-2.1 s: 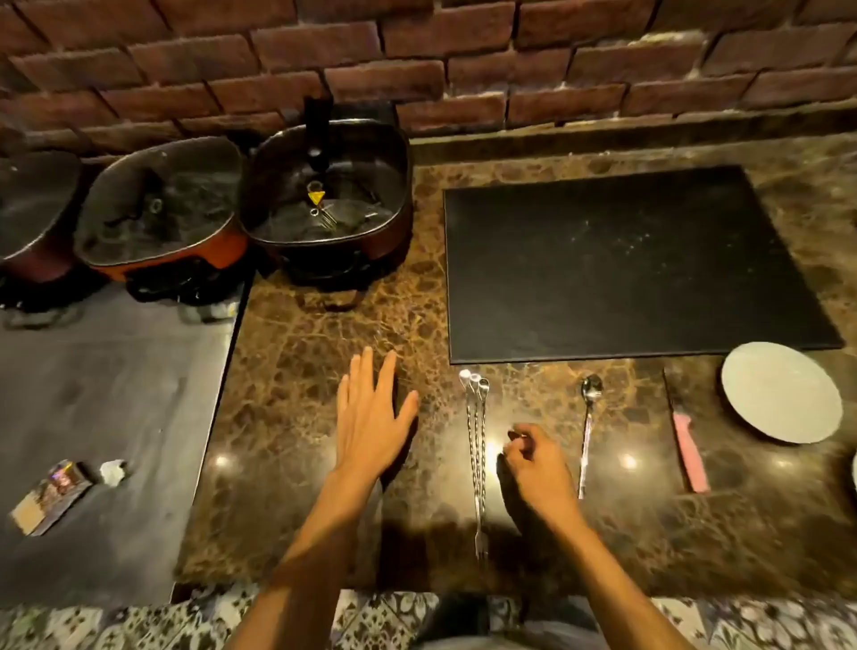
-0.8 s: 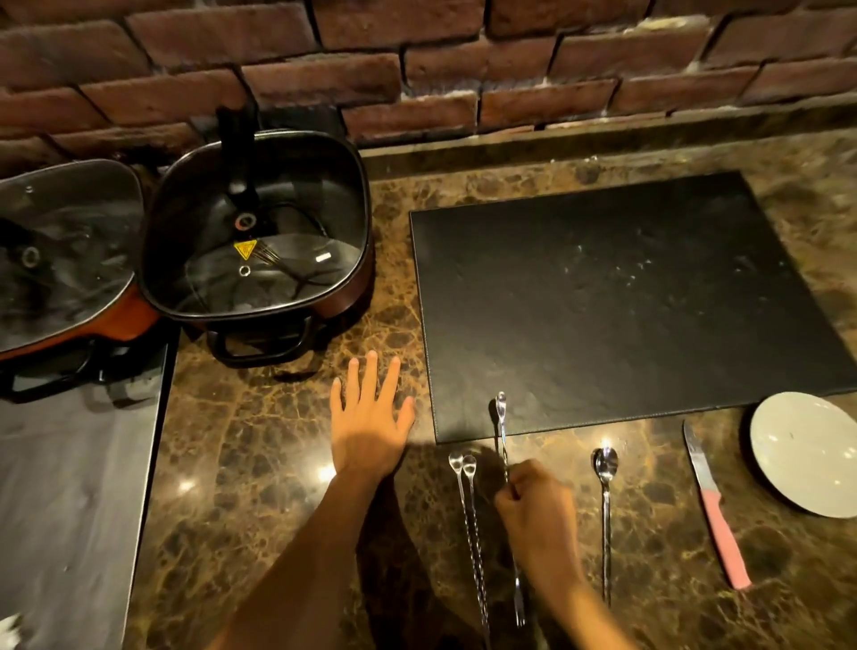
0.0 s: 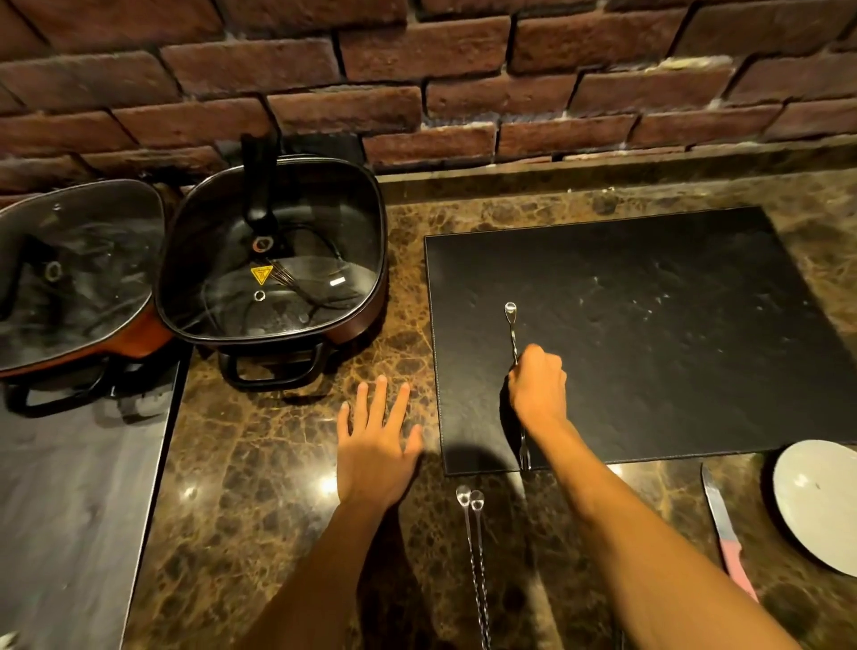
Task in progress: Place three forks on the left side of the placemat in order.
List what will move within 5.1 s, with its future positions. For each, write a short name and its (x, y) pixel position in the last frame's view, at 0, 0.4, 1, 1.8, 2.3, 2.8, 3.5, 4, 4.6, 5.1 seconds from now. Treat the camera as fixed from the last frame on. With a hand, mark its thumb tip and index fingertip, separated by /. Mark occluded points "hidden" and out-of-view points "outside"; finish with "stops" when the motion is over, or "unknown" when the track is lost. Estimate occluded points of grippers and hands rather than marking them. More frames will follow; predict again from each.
long twisted metal bar fork: (483, 583) (483, 583) (484, 602) (502, 509) (490, 395) stops
long twisted metal bar fork: (474, 580) (474, 580) (474, 580) (474, 580) (474, 580) (474, 580) (475, 585) (466, 452) (454, 393) (452, 393)
right hand: (523, 367)/(526, 368) (504, 508)/(497, 505) (491, 617)/(486, 584) (507, 526)/(497, 522) (496, 385)/(498, 383) (494, 386)/(499, 385) (479, 582)/(474, 554) (468, 442)/(465, 440) (462, 375)/(459, 376) (589, 467)/(588, 470)

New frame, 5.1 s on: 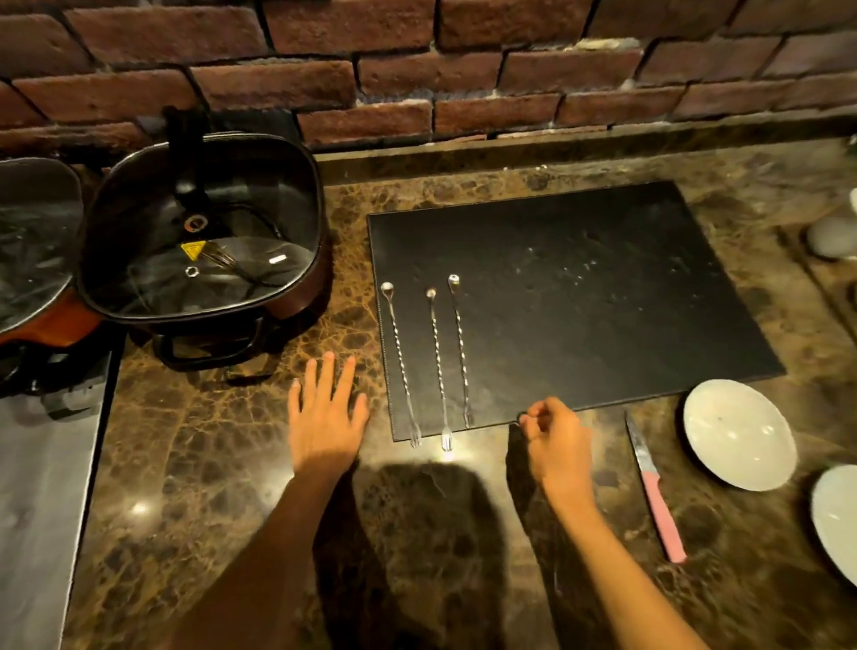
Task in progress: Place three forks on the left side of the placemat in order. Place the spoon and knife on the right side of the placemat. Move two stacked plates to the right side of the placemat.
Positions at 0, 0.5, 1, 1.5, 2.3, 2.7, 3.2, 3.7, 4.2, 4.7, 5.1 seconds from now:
metal spoon: (564, 476) (572, 497) (583, 427) (526, 347) stops
pink-handled knife: (652, 485) (652, 485) (652, 485) (652, 485) (652, 485) (657, 484) (587, 358) (570, 340) stops
left hand: (360, 396)/(346, 362) (540, 468)/(544, 420) (547, 483)/(541, 431) (547, 474)/(539, 428) (586, 491)/(580, 439) (611, 494)/(602, 435) (611, 490)/(593, 457) (607, 482)/(592, 453) (608, 480)/(597, 445) (785, 539)/(811, 545) (828, 559)/(847, 559)
right hand: (529, 418)/(528, 421) (583, 502)/(577, 500) (592, 433)/(590, 436) (533, 338)/(532, 337) (662, 491)/(670, 493) (654, 505)/(662, 491) (587, 364)/(597, 365) (572, 352)/(587, 349) (748, 474)/(739, 474) outside outside

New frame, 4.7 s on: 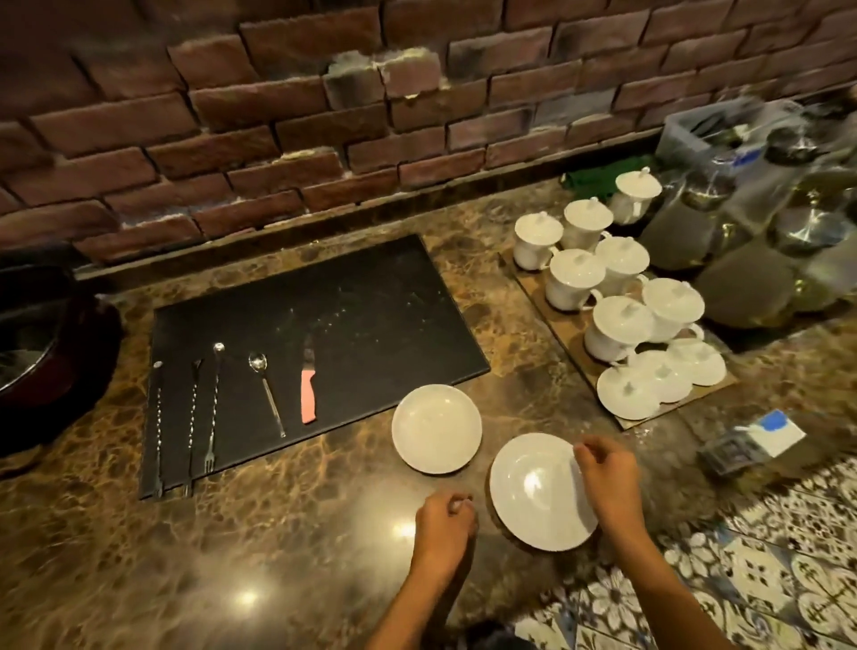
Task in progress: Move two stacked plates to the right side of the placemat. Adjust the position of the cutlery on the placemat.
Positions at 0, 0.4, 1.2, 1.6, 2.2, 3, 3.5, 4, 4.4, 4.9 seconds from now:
larger white plate: (544, 490) (546, 492) (442, 435) (443, 432) (435, 406) (419, 341) (424, 339) stops
left hand: (463, 508)/(475, 507) (504, 517)/(512, 513) (400, 463)/(414, 459) (403, 458)/(416, 454) (394, 432)/(411, 414) (383, 357)/(394, 342) (379, 360)/(381, 354) (284, 413)/(276, 400) (150, 473)/(126, 444) (112, 449)/(105, 420)
right hand: (579, 449)/(574, 449) (597, 483)/(590, 485) (482, 419)/(479, 428) (485, 414)/(481, 420) (477, 397)/(463, 394) (456, 335)/(445, 335) (458, 328)/(452, 331) (414, 370)/(415, 359) (288, 437)/(282, 426) (221, 429)/(217, 421)

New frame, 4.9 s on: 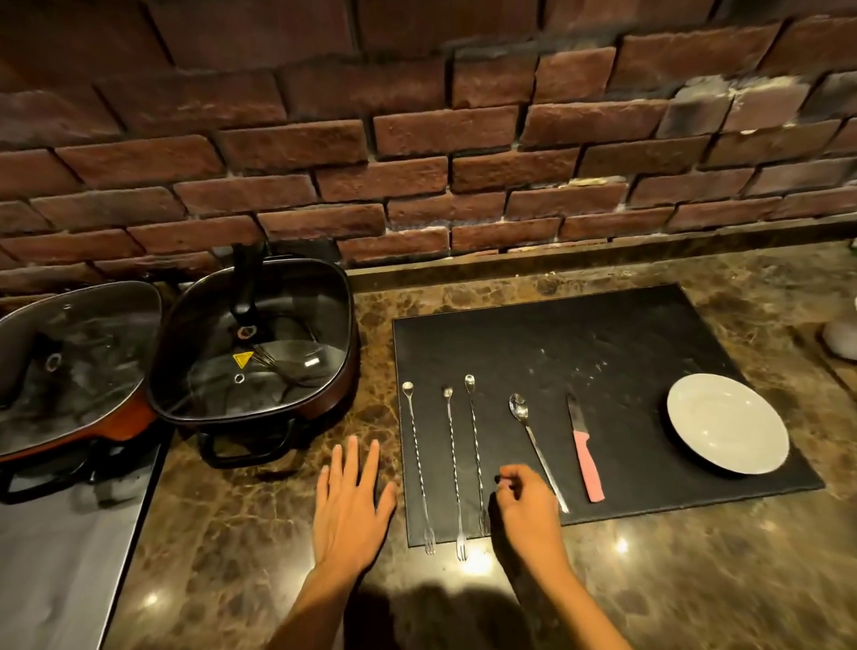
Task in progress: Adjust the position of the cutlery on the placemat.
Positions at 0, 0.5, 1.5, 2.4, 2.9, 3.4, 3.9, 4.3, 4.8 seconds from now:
long twisted metal bar fork: (477, 452) (471, 441) (410, 392) stops
long twisted metal bar fork: (455, 470) (455, 470) (455, 470) (455, 470) (455, 470) (453, 467) (440, 445) stops
right hand: (506, 487)/(497, 475) (485, 454)/(482, 453) (415, 445)/(418, 445) (416, 439)/(419, 439) (419, 433)/(423, 440) (461, 455)/(458, 457) (446, 430)/(443, 434) stops

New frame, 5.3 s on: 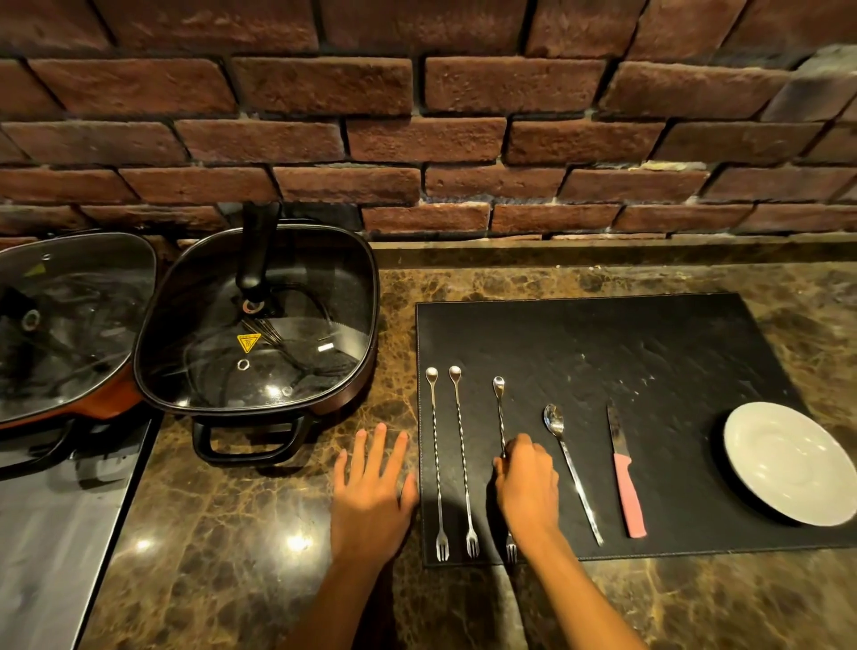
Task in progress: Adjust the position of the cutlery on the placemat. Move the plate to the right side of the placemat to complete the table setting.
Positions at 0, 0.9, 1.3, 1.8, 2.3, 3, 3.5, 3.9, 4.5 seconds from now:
long twisted metal bar fork: (505, 466) (487, 453) stops
metal spoon: (573, 472) (573, 472) (573, 472) (565, 466) (547, 451) stops
pink-handled knife: (624, 468) (624, 468) (624, 468) (624, 468) (624, 468) (623, 466) (606, 448) stops
left hand: (405, 472)/(398, 436) (406, 476)/(399, 436) (404, 475)/(398, 437) (405, 476)/(399, 439) (405, 475)/(398, 437) (404, 476)/(396, 439) (405, 477)/(396, 440) (405, 478)/(398, 439) (427, 475)/(408, 441)
right hand: (504, 458)/(511, 455) (495, 446)/(494, 447) (532, 444)/(533, 443) (571, 470)/(572, 472) (555, 453)/(555, 458) (611, 481)/(631, 477) (606, 463)/(612, 460) (603, 461)/(612, 456) (699, 490)/(701, 486)

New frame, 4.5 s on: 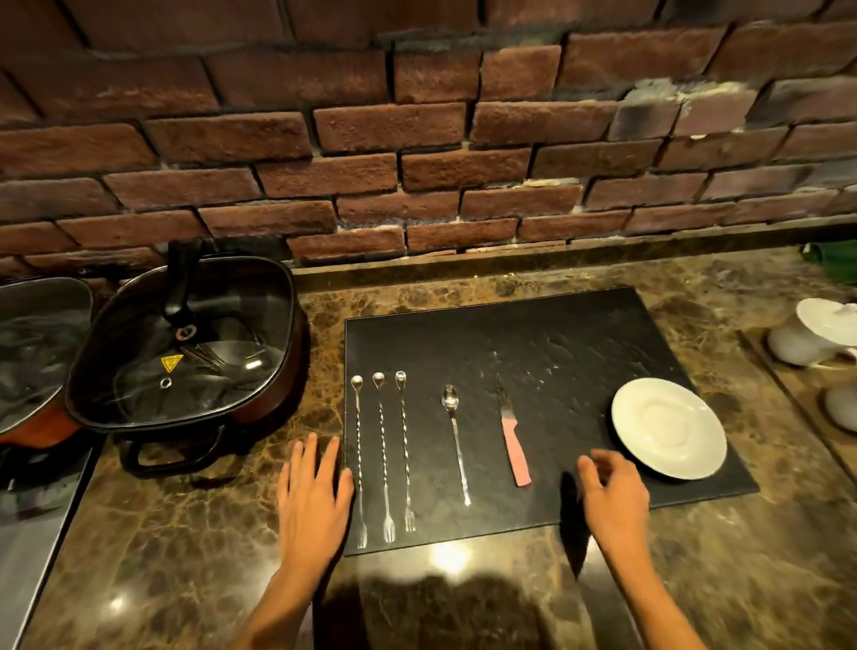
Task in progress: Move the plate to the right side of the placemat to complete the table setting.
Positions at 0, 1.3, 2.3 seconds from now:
larger white plate: (668, 428) (676, 428) (625, 396)
left hand: (345, 471)/(333, 443) (644, 451)/(638, 418) (596, 416)/(584, 391)
right hand: (584, 458)/(589, 455) (717, 446)/(703, 423) (667, 412)/(655, 384)

